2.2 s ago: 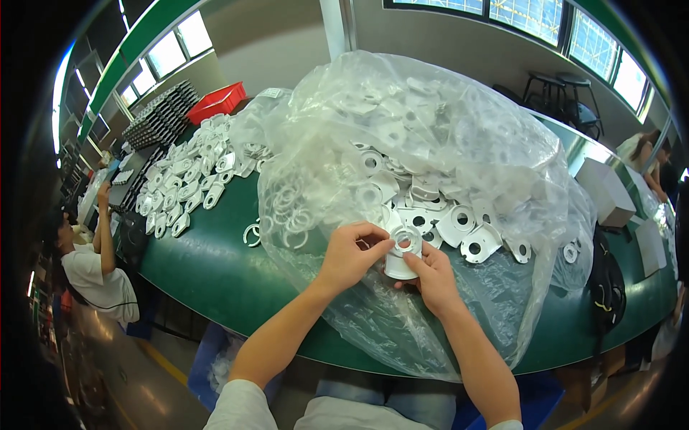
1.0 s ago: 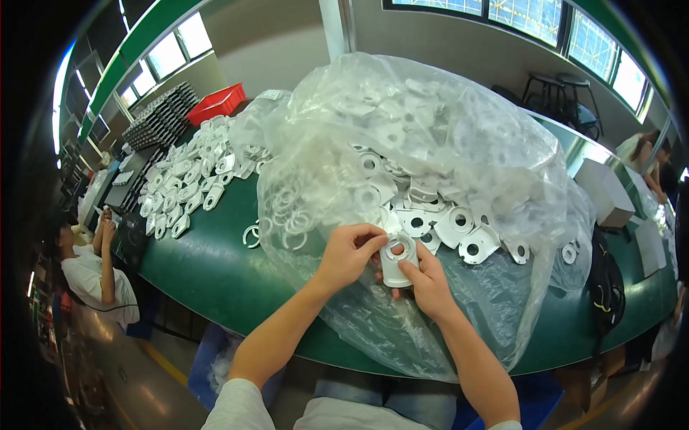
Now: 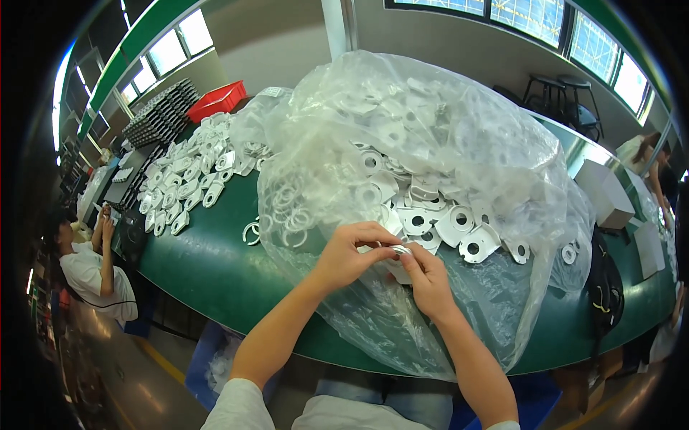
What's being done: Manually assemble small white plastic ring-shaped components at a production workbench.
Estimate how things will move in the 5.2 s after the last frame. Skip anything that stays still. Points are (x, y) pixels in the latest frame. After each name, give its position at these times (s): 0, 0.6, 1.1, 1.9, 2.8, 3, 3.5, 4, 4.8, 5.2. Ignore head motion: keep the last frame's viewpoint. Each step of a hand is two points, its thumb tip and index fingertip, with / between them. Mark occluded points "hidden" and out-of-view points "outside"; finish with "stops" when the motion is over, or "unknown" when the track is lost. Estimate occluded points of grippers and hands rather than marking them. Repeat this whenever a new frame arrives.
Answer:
white plastic plate with round hole: (402, 263) (399, 276) (400, 269) (409, 258) (389, 268) (271, 261) (228, 240) (196, 222) stops
thin white plastic ring: (401, 250) (397, 264) (398, 257) (409, 245) (388, 256) (261, 255) hidden hidden hidden hidden
white plastic plate with round hole: hidden hidden hidden hidden hidden hidden hidden (451, 228) (452, 265) (453, 262)
small round plastic insert: (568, 254) (568, 254) (568, 254) (568, 254) (568, 254) (568, 254) (568, 254) (562, 253) (484, 271) (450, 270)
left hand: (392, 252)/(400, 241) (393, 253)/(394, 248) (396, 251)/(396, 245) (399, 262)/(405, 241) (373, 260)/(376, 251) (250, 250)/(259, 251) (230, 222)/(226, 211) (453, 254)/(459, 241) (433, 256)/(441, 267) (434, 261)/(439, 274)
right hand: (406, 252)/(392, 253) (406, 254)/(398, 270) (407, 254)/(393, 255) (415, 260)/(405, 240) (399, 278)/(390, 252) (386, 279)/(381, 257) (421, 259)/(414, 254) (561, 265)/(566, 258) (484, 289)/(488, 280) (456, 290)/(456, 279)

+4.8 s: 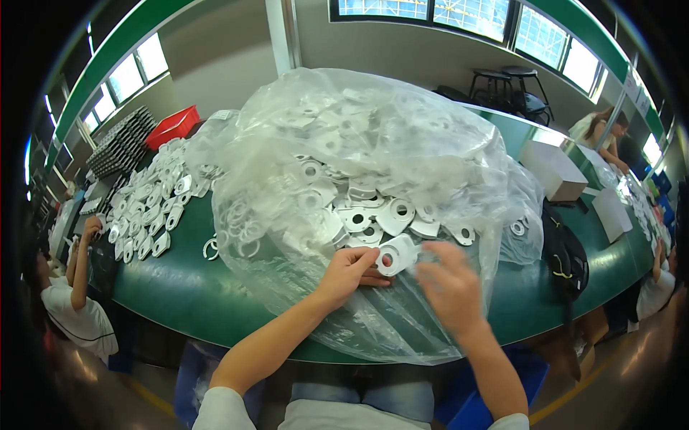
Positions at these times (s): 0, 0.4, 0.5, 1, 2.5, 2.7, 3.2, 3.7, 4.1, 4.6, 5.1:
white plastic plate with round hole: (396, 256) (397, 253) (399, 254) (400, 263) (359, 277) (355, 258) (354, 262) (355, 267) (355, 267) (361, 254) (356, 258)
small round plastic insert: (425, 256) (391, 259) (396, 261) (393, 267) (345, 272) (343, 251) (346, 252) (344, 257) (343, 257) (353, 244) (348, 247)
thin white plastic ring: (212, 249) (212, 249) (212, 249) (212, 249) (212, 249) (211, 251) (260, 217) (343, 252) (342, 254) (352, 243) (348, 242)
left hand: (376, 250)/(386, 259) (378, 254)/(385, 267) (379, 256)/(386, 270) (381, 260)/(387, 274) (304, 265)/(304, 253) (218, 250)/(213, 240) (261, 209)/(268, 205) (351, 245)/(348, 240) (349, 245)/(349, 240) (343, 245)/(348, 231) (333, 236)/(339, 228)
right hand: (429, 273)/(431, 263) (403, 278)/(400, 267) (406, 276)/(403, 267) (402, 284)/(404, 275) (359, 270)/(352, 269) (355, 251)/(344, 250) (367, 243)/(348, 253) (364, 246)/(344, 256) (354, 267)/(341, 258) (363, 255)/(351, 244) (369, 244)/(346, 247)

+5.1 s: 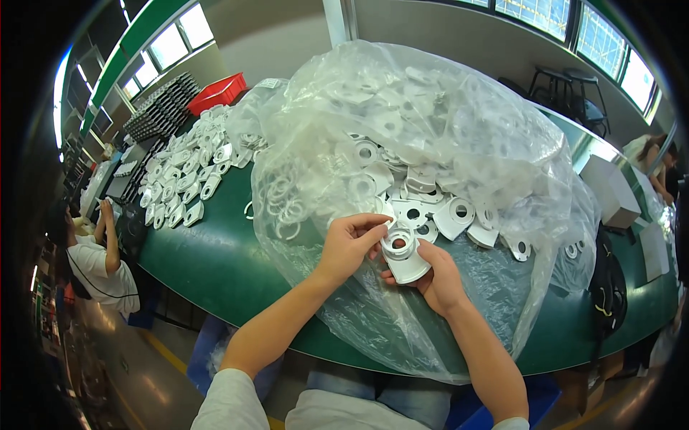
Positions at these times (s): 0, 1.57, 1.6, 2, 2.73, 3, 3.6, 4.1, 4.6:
white plastic plate with round hole: (405, 256) (410, 253) (410, 253) (413, 253) (411, 255) (411, 256) (412, 255) (407, 263) (404, 274)
small round plastic insert: (399, 244) (404, 242) (404, 243) (410, 241) (408, 241) (407, 243) hidden hidden (401, 264)
thin white plastic ring: (399, 238) (404, 240) (404, 241) (409, 237) (408, 239) (407, 241) (411, 241) (407, 250) (401, 262)
left hand: (384, 229)/(392, 220) (391, 236)/(394, 226) (390, 236)/(394, 226) (391, 238)/(394, 233) (392, 236)/(399, 230) (392, 237)/(401, 230) (395, 242)/(403, 231) (396, 250)/(402, 240) (397, 252)/(397, 243)
right hand: (422, 243)/(396, 242) (408, 254)/(398, 240) (408, 254)/(398, 240) (411, 254)/(405, 235) (409, 257)/(403, 240) (416, 261)/(401, 237) (416, 245)/(404, 246) (411, 252)/(399, 253) (414, 249)/(400, 266)

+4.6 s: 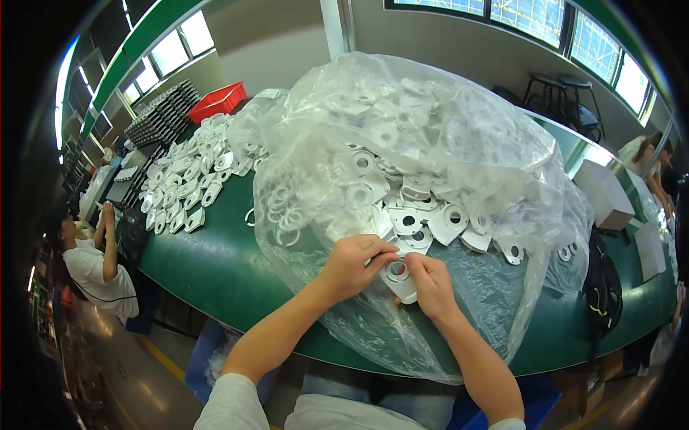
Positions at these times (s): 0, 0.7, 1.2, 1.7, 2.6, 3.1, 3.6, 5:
white plastic plate with round hole: (401, 278) (405, 268) (406, 266) (412, 255) (417, 271) (425, 290) (403, 273) (405, 262)
small round plastic insert: (397, 269) hidden hidden hidden hidden hidden hidden (404, 252)
thin white plastic ring: (397, 267) (405, 262) (406, 263) (409, 263) (415, 262) (409, 267) (403, 272) (404, 251)
left hand: (393, 257)/(393, 249) (395, 262)/(398, 254) (395, 265)/(399, 255) (396, 267)/(396, 261) (400, 266)/(404, 257) (399, 302)/(403, 294) (394, 274)/(394, 262) (403, 271)/(407, 252)
right hand: (409, 254)/(396, 270) (409, 263)/(408, 262) (405, 269)/(412, 269) (417, 269)/(412, 253) (417, 264)/(415, 259) (413, 304)/(415, 294) (409, 285)/(405, 275) (409, 269)/(409, 251)

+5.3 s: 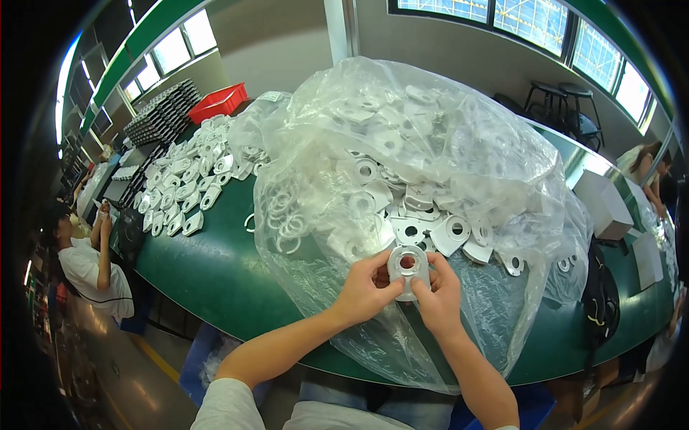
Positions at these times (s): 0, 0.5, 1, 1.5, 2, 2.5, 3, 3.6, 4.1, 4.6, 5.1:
white plastic plate with round hole: (408, 272) (409, 273) (408, 274) (405, 267) (159, 218) hidden hidden hidden hidden hidden hidden
white plastic plate with round hole: (409, 231) (409, 231) (409, 231) (409, 231) (409, 231) (414, 234) (418, 222) (416, 301) (414, 285) (404, 282) (400, 279)
small round plastic insert: hidden hidden hidden hidden hidden (571, 270) (565, 270) (423, 294) (411, 276) (394, 275) (396, 270)
thin white plastic ring: (253, 223) (253, 223) (253, 223) (253, 223) (253, 223) (253, 223) (253, 223) (253, 223) (253, 223) (256, 224) (242, 206)
left hand: (405, 281)/(409, 261) (391, 261)/(401, 254) (391, 261)/(401, 256) (390, 263)/(391, 250) (167, 201)/(161, 198) (399, 247)/(402, 232) (399, 219)/(403, 216) (411, 279)/(420, 277) (408, 268)/(416, 258) (270, 224)/(269, 220) (234, 208)/(231, 199)
right hand: (413, 278)/(413, 259) (413, 278)/(412, 260) (416, 277)/(411, 261) (433, 256)/(414, 260) (419, 261)/(409, 266) (479, 246)/(473, 240) (560, 268)/(563, 265) (442, 299)/(444, 278) (430, 289)/(441, 258) (408, 270)/(399, 260) (417, 255)/(392, 264)

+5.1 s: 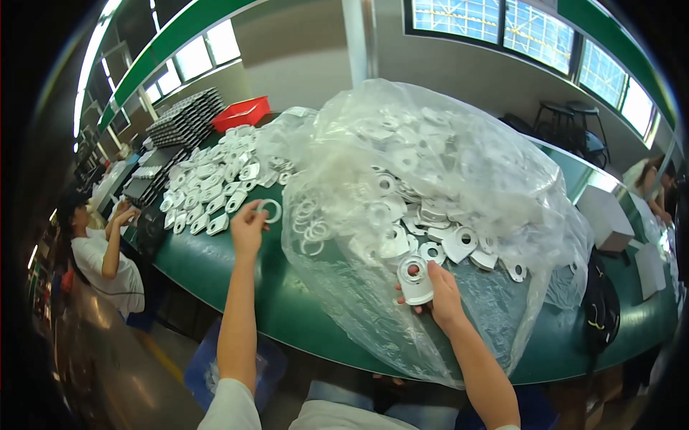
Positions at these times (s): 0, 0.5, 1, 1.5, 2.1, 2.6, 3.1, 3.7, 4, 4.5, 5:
thin white plastic ring: (268, 211) (405, 262) (408, 266) (411, 269) (420, 264) stops
left hand: (262, 212)/(259, 203) (408, 256)/(414, 247) (410, 263)/(418, 253) (410, 262)/(418, 251) (408, 259)/(415, 250) (405, 256)/(410, 249) (406, 258)/(411, 250) (406, 260)/(413, 250) (406, 262)/(416, 254) (408, 260)/(411, 254) (409, 260)/(412, 260)
right hand: (430, 261)/(408, 269) (430, 265)/(406, 270) (418, 274)/(405, 268) (414, 285)/(407, 267) (421, 279)/(416, 261) (432, 266)/(412, 262) (418, 280)/(413, 262) stops

